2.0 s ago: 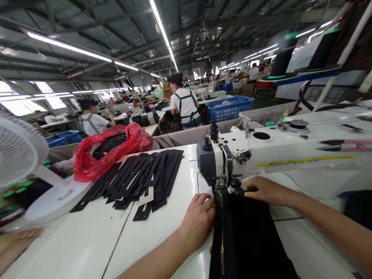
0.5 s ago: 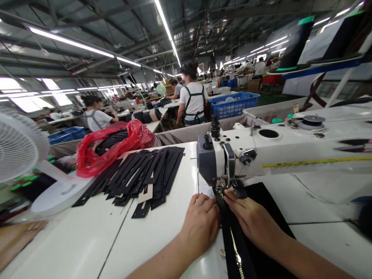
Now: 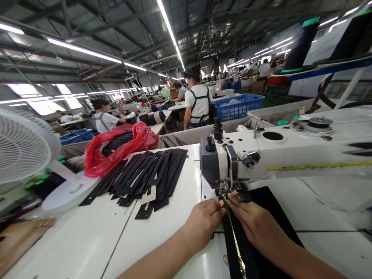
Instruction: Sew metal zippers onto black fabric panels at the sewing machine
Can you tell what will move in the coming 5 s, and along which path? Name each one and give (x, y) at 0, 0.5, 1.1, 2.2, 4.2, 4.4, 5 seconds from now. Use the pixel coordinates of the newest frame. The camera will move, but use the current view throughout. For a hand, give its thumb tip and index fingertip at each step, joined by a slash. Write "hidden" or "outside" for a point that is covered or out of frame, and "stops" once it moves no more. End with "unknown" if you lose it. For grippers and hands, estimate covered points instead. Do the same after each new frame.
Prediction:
black fabric panel with brass zipper: (256, 235) (254, 229) (252, 216) (254, 226) (252, 218) (260, 226) (260, 227)
left hand: (224, 216)/(230, 211) (226, 216)/(229, 212) (227, 212)/(226, 211) (225, 221)/(227, 216) (231, 230)/(232, 227) (230, 256)/(238, 246) (232, 234)/(231, 215)
right hand: (241, 211)/(224, 202) (243, 210)/(226, 203) (242, 209)/(227, 200) (239, 214)/(227, 202) (252, 241)/(238, 234) (258, 263)/(239, 250) (241, 278)/(235, 248)

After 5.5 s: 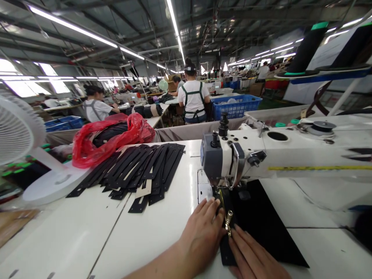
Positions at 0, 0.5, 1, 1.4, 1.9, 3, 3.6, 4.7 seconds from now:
black fabric panel with brass zipper: (253, 221) (248, 211) (246, 202) (246, 203) (244, 205) (240, 204) (245, 201) (241, 194)
left hand: (225, 228)/(226, 210) (220, 217)/(225, 209) (216, 206)/(224, 204) (218, 212)/(221, 207) (222, 211)/(222, 202) (219, 213)/(221, 204) (220, 210)/(220, 210) (217, 204)/(221, 206)
right hand: (239, 260)/(229, 243) (235, 237)/(225, 223) (229, 217)/(222, 207) (224, 193)/(224, 190) (228, 197)/(226, 193) (227, 210)/(226, 197) (233, 210)/(223, 203) (239, 206)/(224, 198)

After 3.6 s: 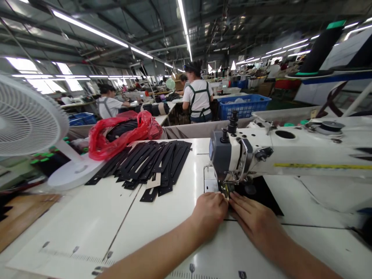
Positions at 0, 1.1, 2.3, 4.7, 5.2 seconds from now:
black fabric panel with brass zipper: (250, 197) (246, 191) (242, 190) hidden (261, 221)
left hand: (225, 204)/(225, 204) (222, 198)/(226, 200) (219, 195)/(224, 195) unknown
right hand: (238, 204)/(229, 198) (244, 202)/(229, 193) (237, 193)/(228, 191) unknown

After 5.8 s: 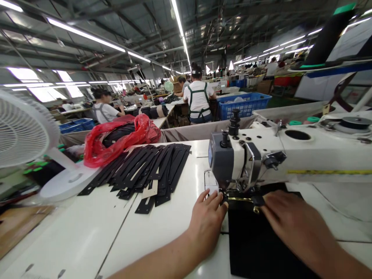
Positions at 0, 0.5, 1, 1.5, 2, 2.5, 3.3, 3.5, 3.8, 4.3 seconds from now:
black fabric panel with brass zipper: (264, 231) (271, 223) (273, 225) (269, 222) (274, 224) (269, 221) (279, 230) outside outside outside
left hand: (224, 207)/(228, 204) (225, 206)/(231, 205) (226, 205)/(230, 205) (228, 203)/(229, 202) (223, 200)/(227, 203) (225, 201)/(227, 202) (218, 221)/(226, 213) (224, 256)/(221, 237) outside/(226, 251) outside/(198, 243)
right hand: (258, 194)/(257, 198) (244, 207)/(229, 200) (244, 205)/(230, 200) (242, 202)/(228, 197) (238, 201)/(231, 197) (238, 200)/(230, 196) (244, 218)/(242, 196) outside/(254, 244) outside/(268, 271) outside

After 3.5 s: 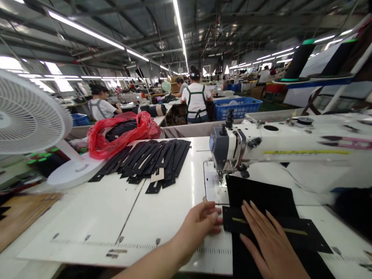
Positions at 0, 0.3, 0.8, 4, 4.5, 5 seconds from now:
black fabric panel with brass zipper: (270, 229) (258, 243) (230, 255) hidden hidden hidden
left hand: (221, 213)/(218, 206) (230, 233)/(221, 216) (206, 230)/(201, 208) unknown
right hand: (244, 237)/(241, 208) (257, 256)/(250, 221) (261, 251)/(271, 249) outside outside unknown

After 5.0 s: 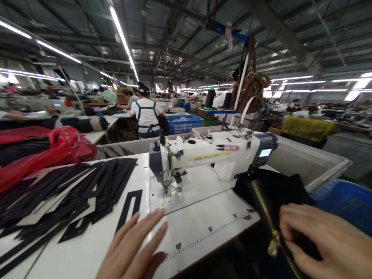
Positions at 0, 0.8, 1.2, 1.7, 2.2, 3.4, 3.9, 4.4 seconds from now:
black fabric panel with brass zipper: (285, 221) (202, 223) (190, 232) (194, 224) (195, 223) hidden (192, 216) (193, 222)
black slotted zipper facing strip: (129, 212) (129, 212) (129, 212) (129, 212) (129, 212) (129, 212) (133, 236) (170, 221)
left hand: (163, 250)/(178, 232) (177, 232)/(188, 230) (174, 264)/(170, 217) (182, 252)/(173, 203) (184, 251)/(172, 201) unknown
right hand: (293, 239)/(294, 246) (203, 188)/(204, 193) (178, 198)/(178, 200) (202, 196)/(209, 195) (178, 214)/(171, 199) unknown

